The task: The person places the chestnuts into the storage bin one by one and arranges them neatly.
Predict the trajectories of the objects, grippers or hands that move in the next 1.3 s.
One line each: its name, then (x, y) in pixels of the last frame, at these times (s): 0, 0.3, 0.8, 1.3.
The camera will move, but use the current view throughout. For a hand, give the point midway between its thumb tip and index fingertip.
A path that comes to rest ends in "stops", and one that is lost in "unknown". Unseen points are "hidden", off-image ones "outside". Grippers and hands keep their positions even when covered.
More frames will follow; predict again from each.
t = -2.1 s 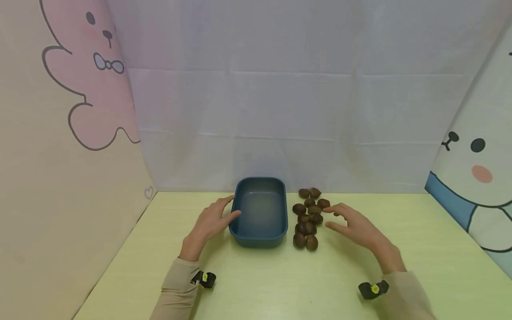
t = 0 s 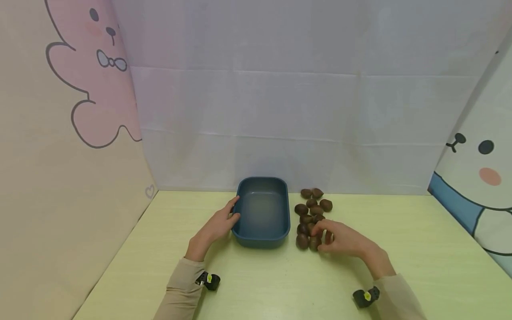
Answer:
brown chestnut: (314, 244) (315, 243) (315, 244) (307, 230)
right hand: (315, 243) (315, 244) (314, 247) (307, 232)

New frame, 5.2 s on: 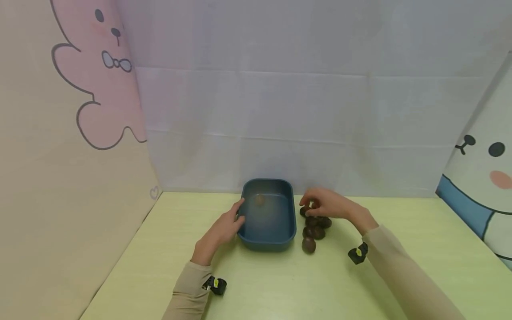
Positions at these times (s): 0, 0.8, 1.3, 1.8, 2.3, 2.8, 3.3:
brown chestnut: (325, 222) (325, 222) (325, 222) (328, 221) (319, 205) (286, 199) (267, 199)
right hand: (303, 211) (319, 223) (323, 225) (325, 223) (308, 210) (282, 203) (263, 202)

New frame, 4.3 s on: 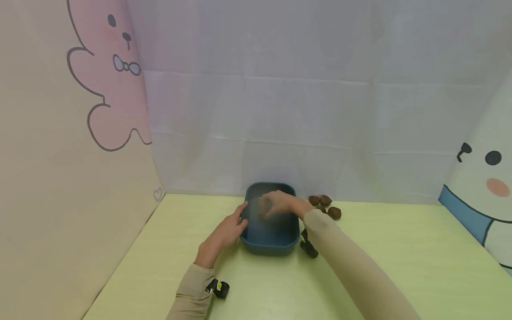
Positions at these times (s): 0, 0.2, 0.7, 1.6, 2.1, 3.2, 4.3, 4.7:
brown chestnut: hidden hidden hidden (325, 218) (325, 218) (322, 213) (281, 201) (269, 204)
right hand: (262, 213) (262, 213) (270, 203) (308, 208) (320, 213) (321, 213) (274, 203) (262, 210)

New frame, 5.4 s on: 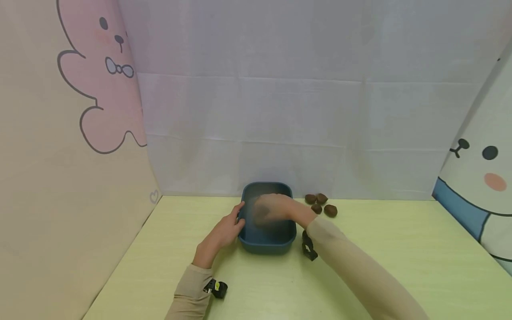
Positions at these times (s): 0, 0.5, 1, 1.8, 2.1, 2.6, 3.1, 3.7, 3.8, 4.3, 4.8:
brown chestnut: (318, 236) (318, 236) (318, 236) (318, 236) (318, 235) (322, 234) (313, 222) (290, 215) (286, 215) (261, 221) (257, 226)
right hand: (255, 218) (282, 207) (299, 213) (314, 232) (316, 236) (321, 235) (312, 224) (288, 218) (283, 218) (261, 225) (255, 232)

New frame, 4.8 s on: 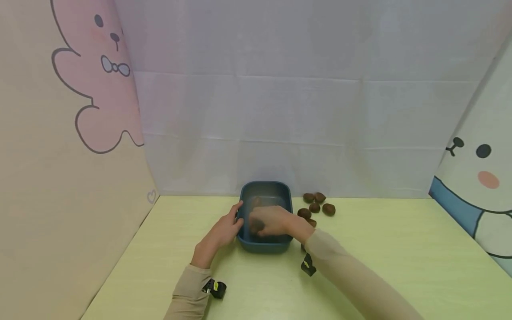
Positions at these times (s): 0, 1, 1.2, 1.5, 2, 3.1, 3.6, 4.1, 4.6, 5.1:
brown chestnut: (308, 245) (308, 245) (308, 245) (308, 245) (308, 245) (307, 236) (300, 221) (286, 208) (283, 204) (278, 197)
right hand: (253, 232) (278, 216) (285, 218) (294, 222) (302, 233) (306, 238) (298, 222) (284, 210) (280, 208) (275, 201)

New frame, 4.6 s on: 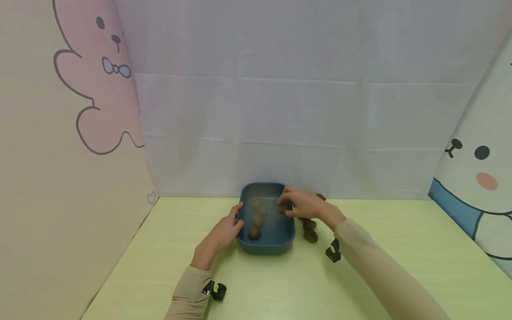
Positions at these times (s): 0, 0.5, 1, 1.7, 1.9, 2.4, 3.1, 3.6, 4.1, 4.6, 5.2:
brown chestnut: (283, 205) (278, 198) (273, 197) (268, 204) stops
brown chestnut: (310, 236) (310, 236) (310, 236) (310, 236) (310, 236) (310, 236) (310, 236) (310, 236) (310, 236) (309, 235) (309, 225)
right hand: (280, 209) (275, 203) (276, 204) (266, 202) (269, 198) (285, 198) (297, 208) (304, 218) (311, 231) (308, 236) (308, 227)

